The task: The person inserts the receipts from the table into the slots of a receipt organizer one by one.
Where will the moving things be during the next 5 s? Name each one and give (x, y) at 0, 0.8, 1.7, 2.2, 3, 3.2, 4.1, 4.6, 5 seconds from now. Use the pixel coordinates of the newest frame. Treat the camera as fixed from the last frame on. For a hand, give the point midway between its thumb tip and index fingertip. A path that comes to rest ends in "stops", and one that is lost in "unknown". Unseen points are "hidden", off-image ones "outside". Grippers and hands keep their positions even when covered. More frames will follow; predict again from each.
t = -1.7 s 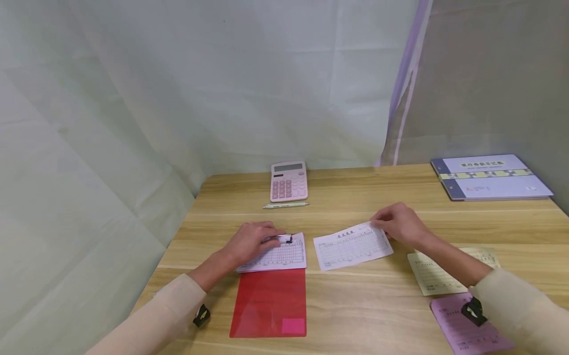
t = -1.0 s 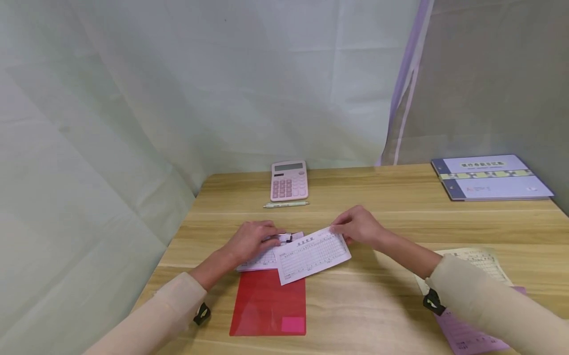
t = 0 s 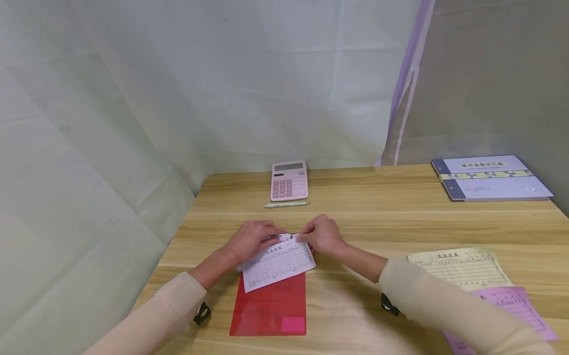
right hand: (289, 240) (289, 242) (289, 239) (289, 239) (299, 230) (308, 222) (400, 225) (458, 240) (476, 248)

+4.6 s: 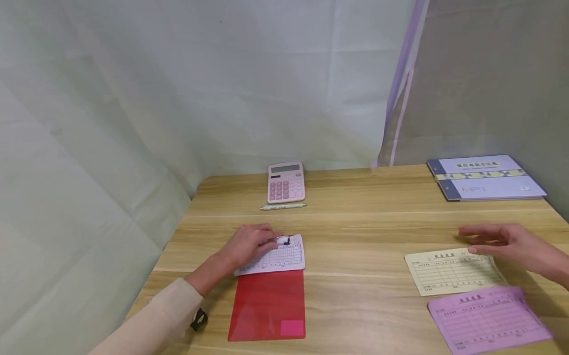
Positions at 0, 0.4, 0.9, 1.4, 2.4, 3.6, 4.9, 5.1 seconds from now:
yellow receipt: (455, 270) (455, 270) (457, 270) (460, 271) (408, 253) (357, 247) (293, 263) (285, 264)
right hand: (454, 240) (472, 248) (477, 251) (479, 244) (424, 226) (374, 226) (306, 240) (300, 242)

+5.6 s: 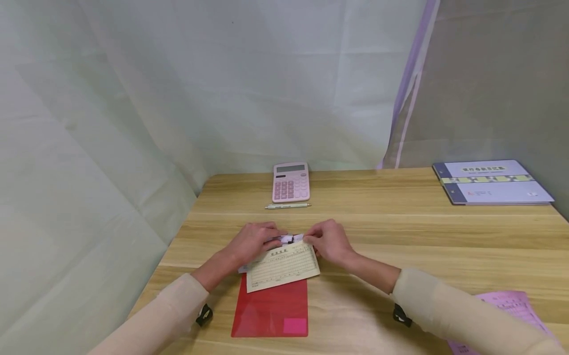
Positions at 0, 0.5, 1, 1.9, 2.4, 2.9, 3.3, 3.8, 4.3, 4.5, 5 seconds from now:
yellow receipt: (282, 266) (277, 266) (276, 260) (277, 256) stops

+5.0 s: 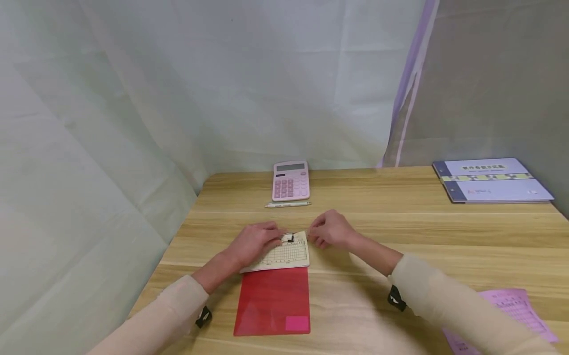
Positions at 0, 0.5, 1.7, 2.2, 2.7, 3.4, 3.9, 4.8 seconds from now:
pink receipt: (510, 309) (510, 309) (510, 309) (492, 305) (480, 302) (425, 264) (409, 261) (411, 261)
right hand: (300, 233) (343, 207) unknown

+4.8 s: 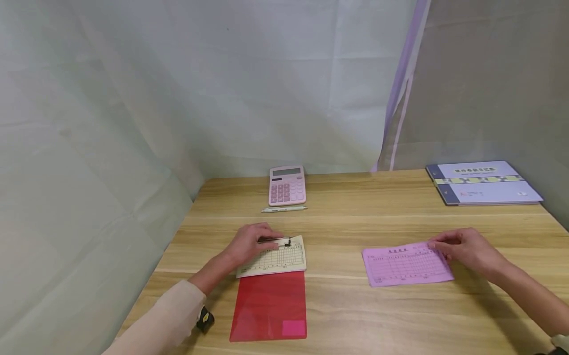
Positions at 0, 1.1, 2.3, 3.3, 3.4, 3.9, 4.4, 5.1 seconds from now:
pink receipt: (407, 263) (328, 259) (281, 269) (275, 265) (274, 264) (274, 260) stops
right hand: (422, 244) (340, 237) (292, 244) (288, 244) (287, 244) (287, 243) (286, 243) (288, 253)

